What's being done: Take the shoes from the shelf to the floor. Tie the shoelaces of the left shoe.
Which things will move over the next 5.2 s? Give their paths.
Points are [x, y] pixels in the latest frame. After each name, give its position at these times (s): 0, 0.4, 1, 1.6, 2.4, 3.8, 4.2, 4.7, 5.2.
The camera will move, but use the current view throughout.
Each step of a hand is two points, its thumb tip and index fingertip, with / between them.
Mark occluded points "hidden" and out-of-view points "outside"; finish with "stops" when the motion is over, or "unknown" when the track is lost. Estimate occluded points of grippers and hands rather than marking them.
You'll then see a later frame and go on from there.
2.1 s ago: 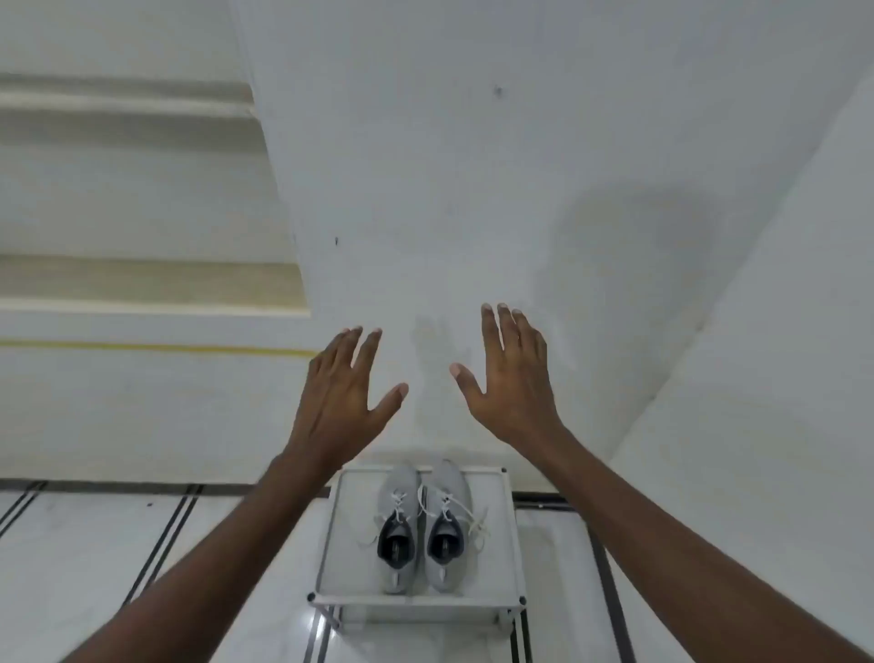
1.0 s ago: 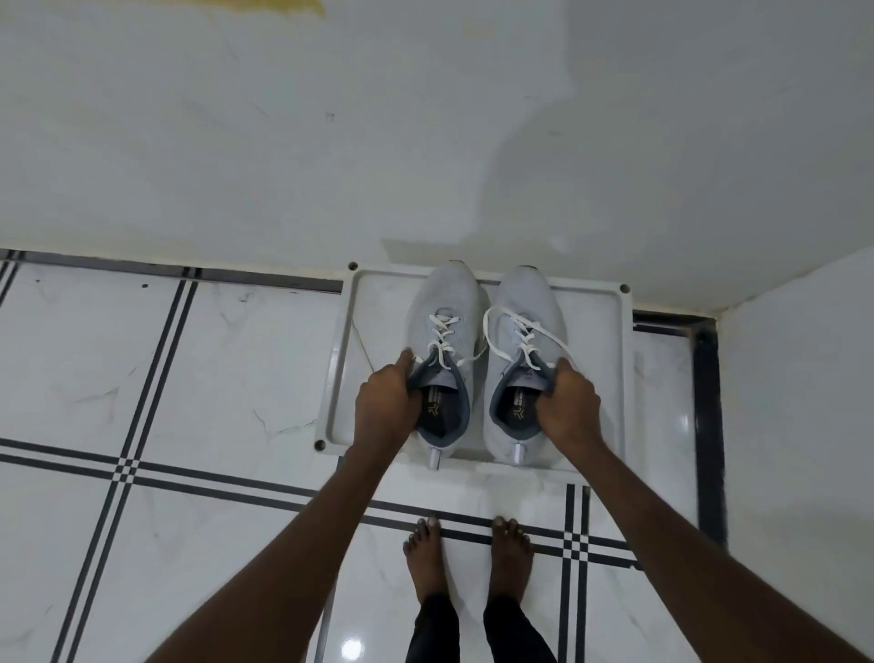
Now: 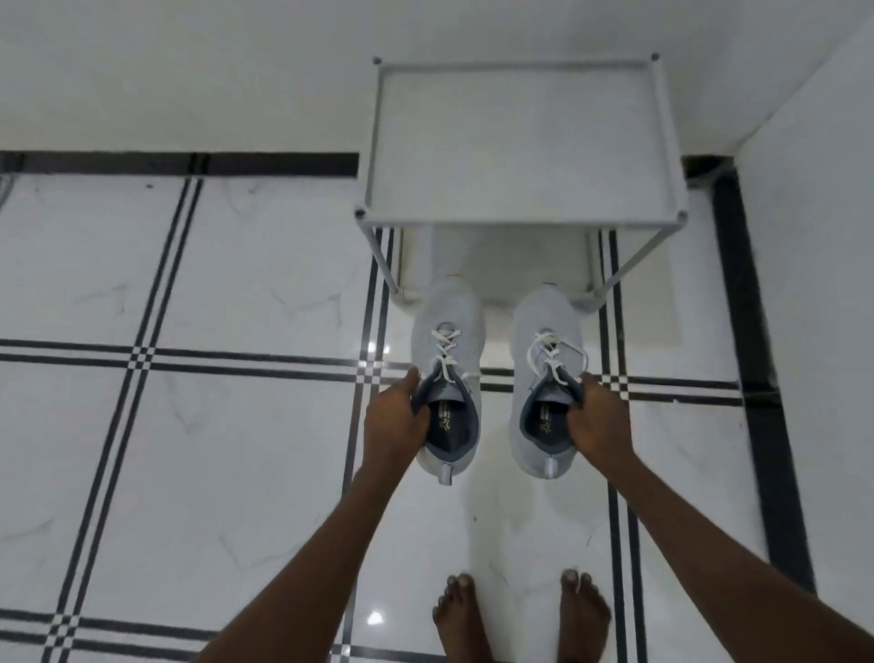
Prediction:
grey sneaker with white laces: [447, 376] [455, 409] [426, 397] [420, 394] [415, 392] [412, 394] [415, 388] [413, 391] [413, 396]
grey sneaker with white laces: [546, 380] [526, 409] [517, 408] stops
left hand: [419, 407]/[419, 375] [443, 429]/[440, 414] [414, 394]/[402, 413] [390, 400]/[386, 387] [376, 371]/[382, 366] [397, 367]/[398, 365] [371, 389]/[361, 391] [392, 396]/[393, 399] [376, 412]/[375, 415]
right hand: [582, 405]/[579, 397] [542, 433]/[544, 423] [441, 402]/[442, 401] [434, 395]/[441, 410] [434, 389]/[437, 402] [420, 371]/[416, 372] [455, 385]/[467, 390] [426, 387]/[437, 404] [445, 392]/[451, 406]

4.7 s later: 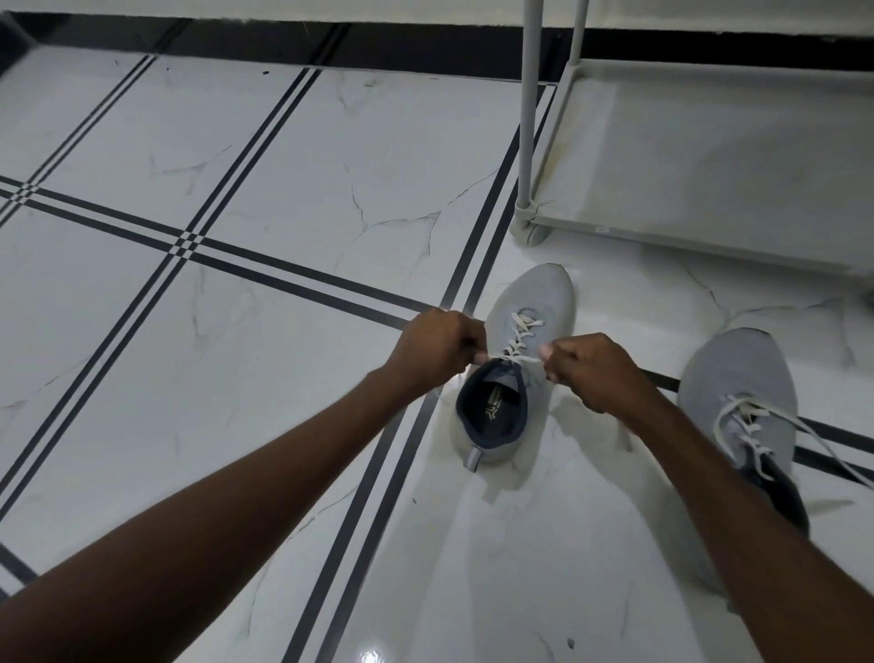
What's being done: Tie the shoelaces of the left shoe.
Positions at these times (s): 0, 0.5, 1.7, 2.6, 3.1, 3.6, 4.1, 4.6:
grey sneaker with white laces: [512, 361] [510, 373] [503, 373] [504, 372] [510, 382] [516, 373] [518, 375] [525, 375]
left hand: [479, 350]/[480, 356] [444, 373]/[441, 378] [501, 350]/[510, 345] [505, 348]/[504, 346] [502, 349]/[489, 352] [459, 362]/[469, 360] [428, 373]/[440, 388] [506, 388]/[493, 363]
right hand: [545, 350]/[560, 385] [577, 372]/[584, 400] [518, 340]/[502, 323] [532, 353]/[524, 343] [533, 349]/[528, 351] [575, 360]/[584, 379] [587, 379]/[578, 385] [560, 368]/[564, 342]

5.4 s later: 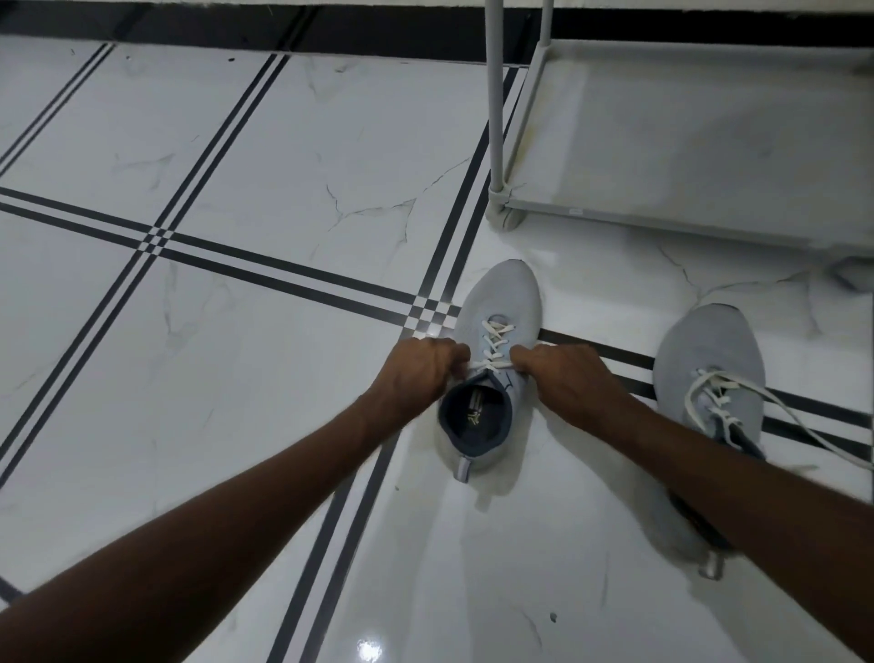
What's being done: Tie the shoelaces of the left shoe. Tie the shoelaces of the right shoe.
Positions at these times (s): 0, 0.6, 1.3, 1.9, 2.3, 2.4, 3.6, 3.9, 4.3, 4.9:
grey sneaker with white laces: [490, 364] [541, 355] stops
grey sneaker with white laces: [713, 417] [727, 432] [728, 436] [684, 419] [685, 419] [685, 417] [687, 407] [684, 404] [672, 395] [674, 397]
left hand: [454, 364]/[456, 372] [714, 435]/[723, 402] [604, 397]/[600, 367] [614, 389]/[600, 403] [616, 349]/[607, 348] [635, 329]/[624, 330] [680, 351]/[703, 341] [699, 343]/[706, 334] [597, 363]/[588, 334] [662, 382]/[652, 377]
right hand: [538, 371]/[530, 375] [765, 437]/[758, 430] [752, 440]/[773, 470] [753, 435]/[769, 466] [786, 439]/[796, 458] [795, 423]/[802, 427] [725, 411]/[701, 400] [706, 358]/[686, 365] [771, 405]/[830, 435] [697, 403]/[703, 406]

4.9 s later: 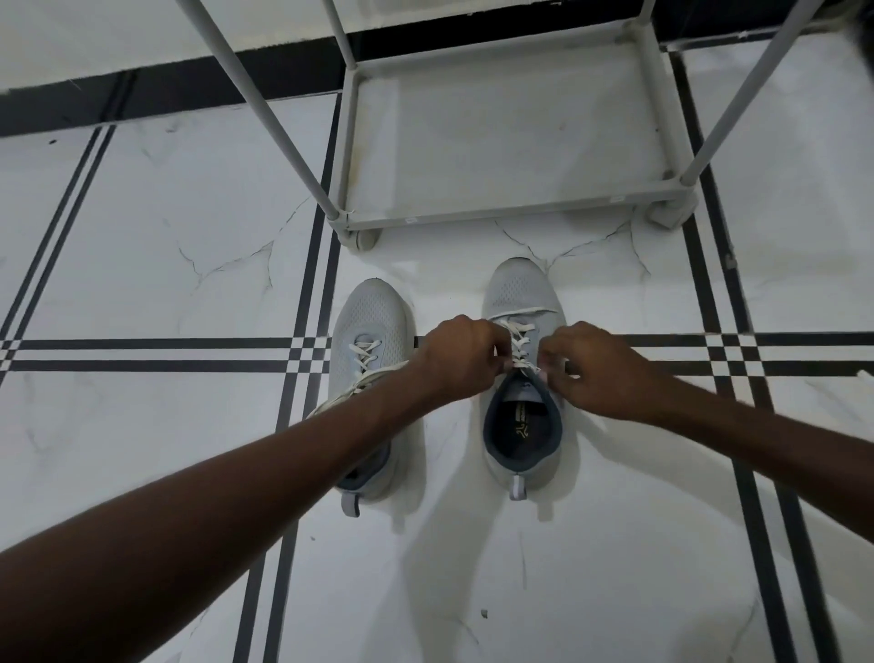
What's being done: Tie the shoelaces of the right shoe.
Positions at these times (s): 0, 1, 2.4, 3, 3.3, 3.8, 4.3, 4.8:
left hand: [511, 361]/[504, 358] [459, 354]/[458, 373] [531, 347]/[541, 355] [528, 354]/[516, 352] [512, 361]/[496, 361] [463, 379]/[470, 384] [448, 391]/[457, 405] [515, 386]/[505, 362]
right hand: [544, 370]/[552, 371] [580, 362]/[605, 391] [527, 361]/[531, 334] [537, 353]/[515, 356] [541, 355]/[546, 353] [612, 363]/[590, 368] [608, 366]/[596, 369] [554, 375]/[538, 349]

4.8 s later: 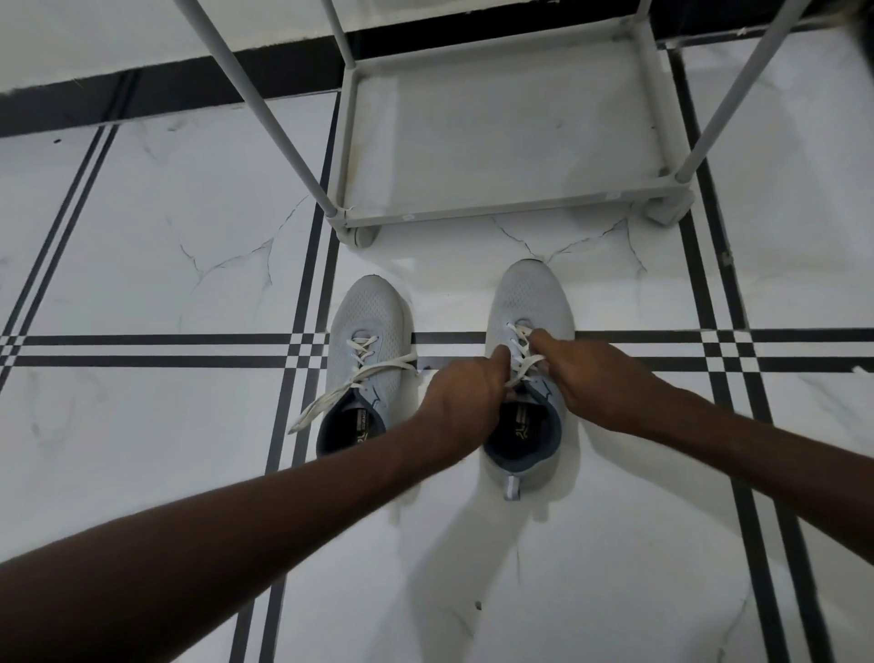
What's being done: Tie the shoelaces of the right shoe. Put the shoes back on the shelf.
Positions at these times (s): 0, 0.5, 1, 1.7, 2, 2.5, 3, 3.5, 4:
grey sneaker with white laces: [363, 379] [363, 379] [358, 382] [376, 350] hidden hidden hidden outside hidden
grey sneaker with white laces: [527, 375] [530, 380] [533, 383] [512, 345] [600, 57] hidden outside outside outside
left hand: [510, 381]/[499, 358] [496, 387]/[487, 389] [376, 431]/[340, 400] [380, 425]/[380, 383] [128, 275]/[194, 98] unknown
right hand: [549, 371]/[533, 345] [558, 381]/[557, 382] [538, 444]/[568, 420] [546, 406]/[564, 401] [770, 205]/[812, 197] unknown

